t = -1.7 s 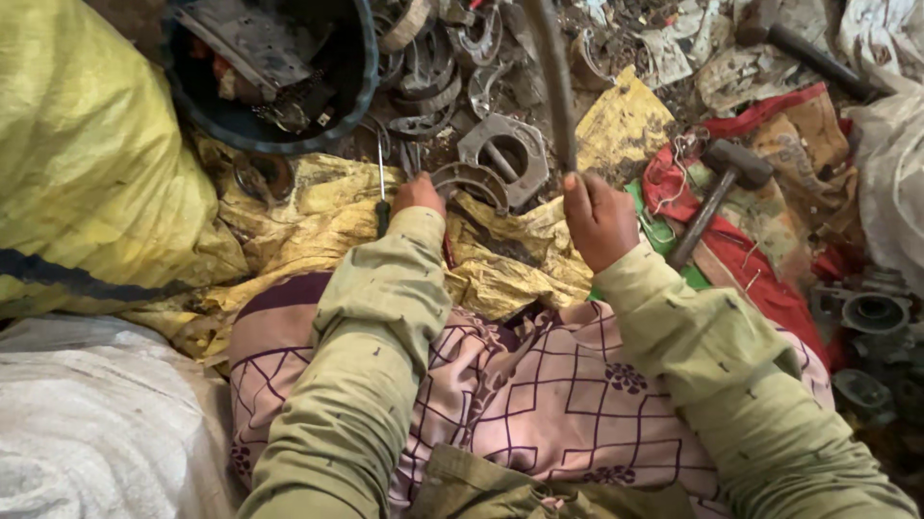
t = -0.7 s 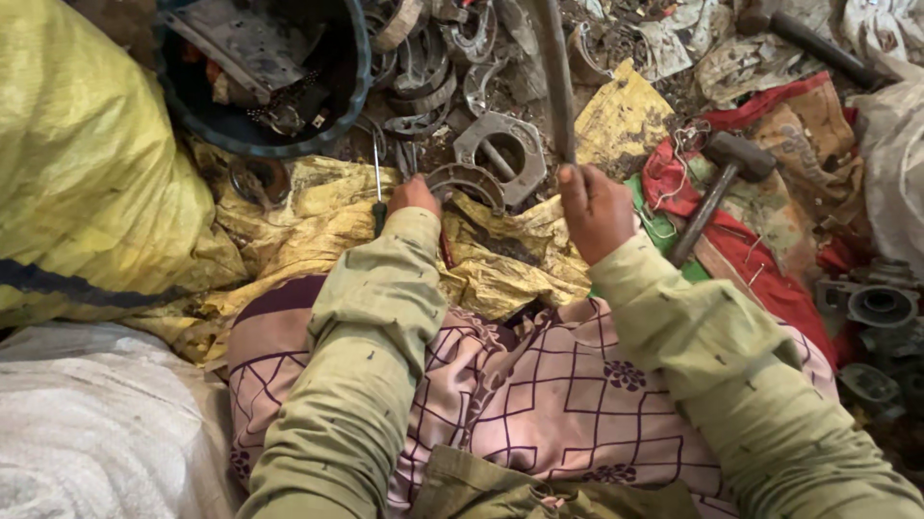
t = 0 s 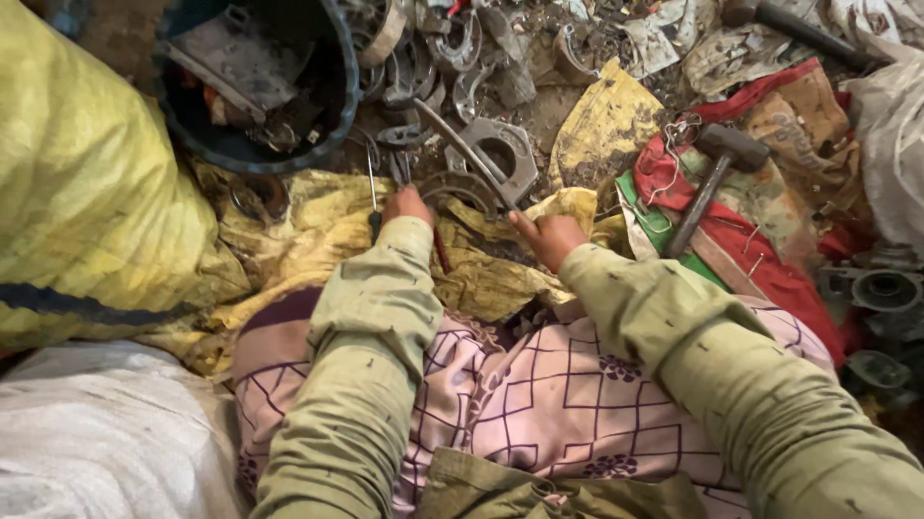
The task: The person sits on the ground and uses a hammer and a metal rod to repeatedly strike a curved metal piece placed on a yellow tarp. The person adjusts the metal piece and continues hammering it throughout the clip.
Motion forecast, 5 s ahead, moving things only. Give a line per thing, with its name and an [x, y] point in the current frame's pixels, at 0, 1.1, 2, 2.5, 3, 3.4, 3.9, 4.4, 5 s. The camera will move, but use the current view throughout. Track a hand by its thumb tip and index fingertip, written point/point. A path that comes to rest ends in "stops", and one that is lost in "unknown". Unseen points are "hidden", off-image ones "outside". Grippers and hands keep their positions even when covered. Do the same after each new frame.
long metal blade: [476, 164] [473, 170] [476, 174] [494, 145] [505, 130] [485, 158] [490, 163] [514, 121] [578, 132]
curved metal brake shoe: [458, 183] [452, 187] [454, 187] [461, 174] [461, 179] [467, 200] [472, 198] [478, 153] [506, 181]
left hand: [426, 197]/[419, 192] [417, 198]/[412, 197] [421, 196]/[418, 195] [444, 168]/[438, 165] [460, 227]/[442, 191] [450, 229]/[452, 199] [445, 225]/[451, 202] [438, 189]/[442, 148] [466, 194]/[479, 161]
right hand: [506, 212]/[534, 242] [505, 221]/[530, 247] [508, 214]/[535, 235] [525, 199]/[552, 224] [533, 186]/[554, 218] [520, 211]/[549, 235] [516, 229]/[535, 238] [549, 174]/[557, 201] [577, 186]/[588, 200]

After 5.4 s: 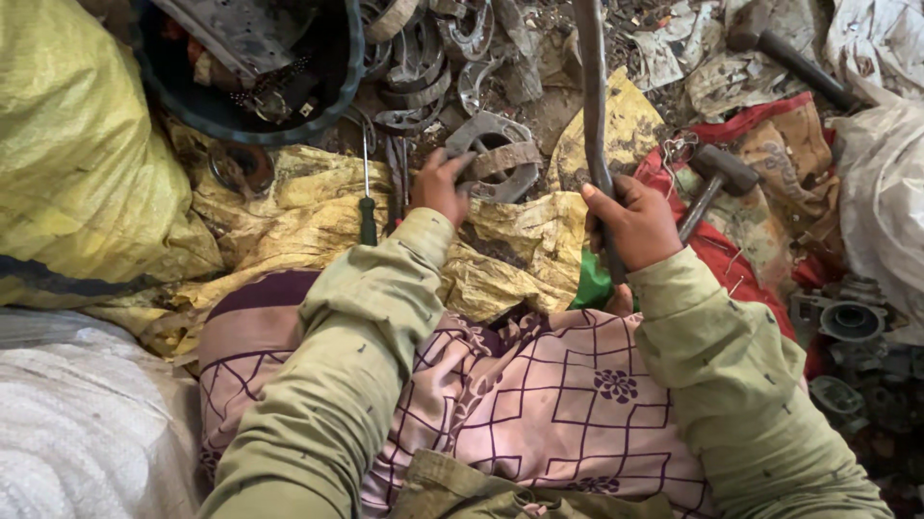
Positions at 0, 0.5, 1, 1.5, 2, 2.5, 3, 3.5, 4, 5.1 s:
long metal blade: [595, 137] [537, 162] outside [543, 159] outside [857, 2] [518, 162] outside [828, 3] [772, 33]
curved metal brake shoe: [502, 160] [497, 163] [488, 164] [480, 159] [487, 162] [484, 158] [480, 162] [489, 160] [485, 156] [493, 161]
left hand: [470, 186]/[473, 151] [467, 191]/[467, 157] [446, 197]/[450, 162] [431, 191]/[439, 162] [444, 179]/[449, 162] [438, 179]/[447, 154] [446, 171]/[451, 153] [450, 175]/[453, 158] [443, 175]/[451, 148] [448, 174]/[453, 159]
right hand: [588, 193]/[594, 209] [541, 232]/[552, 239] [818, 170]/[761, 193] [535, 247]/[545, 251] outside [755, 151]/[743, 161] [521, 224]/[538, 243] outside/[901, 123] [712, 149]/[717, 147] [636, 173]/[653, 128]

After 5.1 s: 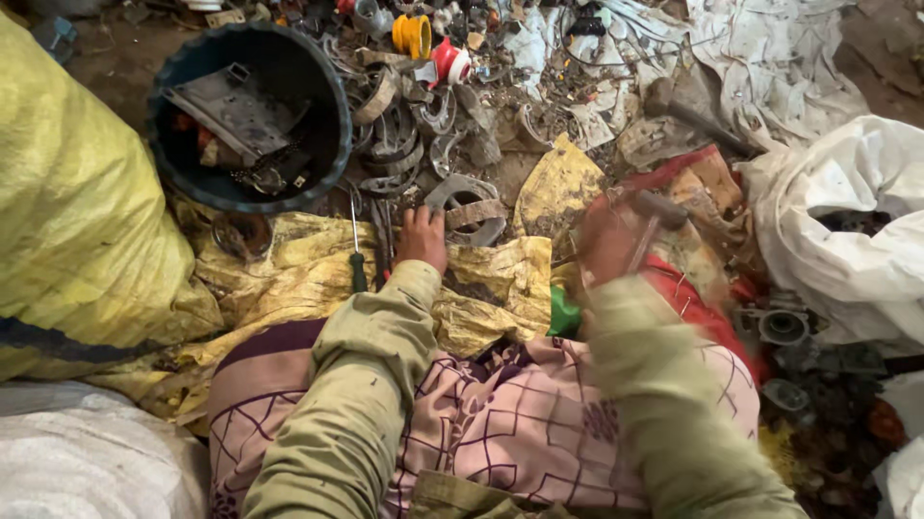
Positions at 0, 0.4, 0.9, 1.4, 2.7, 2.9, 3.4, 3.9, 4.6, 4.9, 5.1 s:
long metal blade: [673, 106] [660, 114] [697, 110] [754, 103] [785, 113] [830, 170] [774, 113] [502, 197] [562, 181] [499, 204] [503, 207]
curved metal brake shoe: [474, 213] [467, 206] [479, 215] [471, 221] [466, 218] [469, 214] [463, 215] [442, 205] [476, 219] stops
left hand: [435, 227]/[438, 214] [429, 229]/[434, 205] [439, 229]/[445, 209] [433, 233]/[439, 215] [432, 230]/[437, 210] [434, 227]/[437, 213] [425, 231]/[431, 209] [422, 230]/[416, 209] [436, 245]/[442, 210] [436, 243]/[443, 206] [449, 239]/[446, 198]
right hand: [593, 213]/[601, 177] [639, 184]/[621, 220] [538, 235]/[559, 250] [730, 158]/[684, 190] [729, 209]/[688, 230] [750, 223]/[697, 219] [744, 188]/[703, 198] [502, 256]/[510, 275] [556, 235]/[550, 264] [507, 258]/[526, 274] [506, 261]/[523, 276]

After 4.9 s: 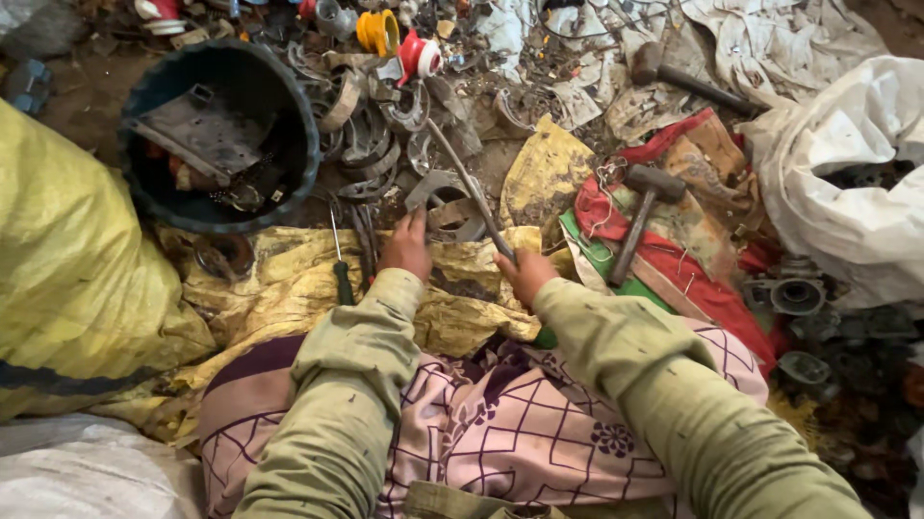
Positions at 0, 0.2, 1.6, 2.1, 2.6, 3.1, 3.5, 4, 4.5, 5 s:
long metal blade: [476, 198] [481, 200] hidden hidden hidden [478, 174] [544, 136] [463, 204] [461, 191] [457, 193]
curved metal brake shoe: [452, 213] [455, 214] [454, 212] [454, 215] [448, 213] [423, 206] [455, 203] [456, 215] stops
left hand: [418, 244]/[420, 206] [429, 239]/[420, 197] [407, 233]/[420, 202] [408, 230]/[421, 202] [407, 229]/[415, 206] [395, 222]/[398, 223] [421, 238]/[420, 201] [421, 241]/[425, 207] [424, 241]/[425, 212] [415, 243]/[430, 218]
right hand: [490, 253]/[512, 267] [488, 256]/[510, 270] [563, 198]/[556, 208] [558, 201]/[551, 205] [527, 226]/[526, 206] [485, 236]/[497, 256] [534, 195]/[528, 229] [481, 260]/[503, 282] [485, 245]/[500, 255] [482, 245]/[505, 262]

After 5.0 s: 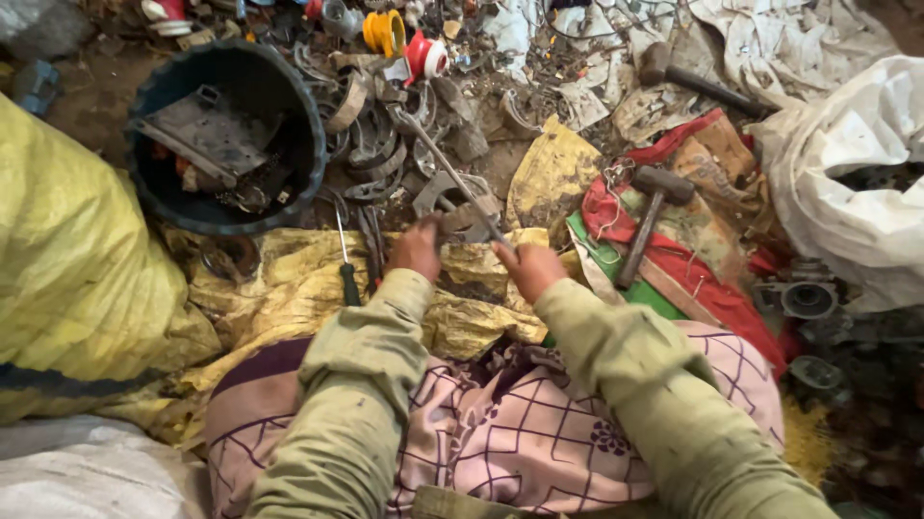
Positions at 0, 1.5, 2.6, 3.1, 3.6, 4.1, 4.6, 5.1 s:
long metal blade: [465, 190] [523, 232] stops
curved metal brake shoe: [465, 216] [408, 153] hidden hidden hidden hidden hidden hidden
curved metal brake shoe: [518, 115] [518, 115] [518, 115] [518, 115] [530, 110] [543, 100] [554, 202] [506, 239]
left hand: [423, 241]/[438, 216] [413, 199]/[397, 176] [345, 234]/[340, 225] [385, 215]/[382, 211] [389, 215]/[390, 211] [389, 216]/[390, 214] [389, 229]/[385, 230] [477, 288]/[477, 258]
right hand: [491, 243]/[514, 261] [491, 270]/[502, 253] [503, 245]/[521, 211] [496, 145]/[522, 102] [511, 143]/[535, 111] [521, 109]/[538, 104] [565, 200]/[562, 199] [555, 218]/[544, 237]

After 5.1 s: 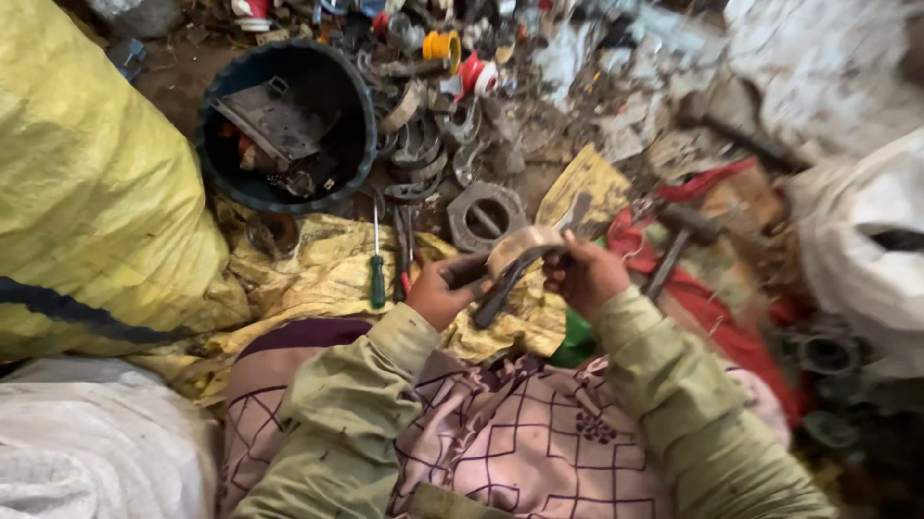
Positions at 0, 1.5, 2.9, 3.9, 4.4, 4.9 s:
curved metal brake shoe: [523, 244] [521, 283] [514, 269] [517, 264] [515, 270] [490, 298]
left hand: [489, 284]/[493, 257] [496, 291]/[500, 277] [490, 281]/[493, 269] [483, 276]/[488, 266] [480, 284]/[488, 272] [456, 268]/[466, 255]
right hand: [571, 229]/[558, 245] [547, 250]/[529, 256] [534, 255]/[528, 266] [556, 246]/[536, 252] [552, 240]/[523, 262] [552, 238]/[513, 270]

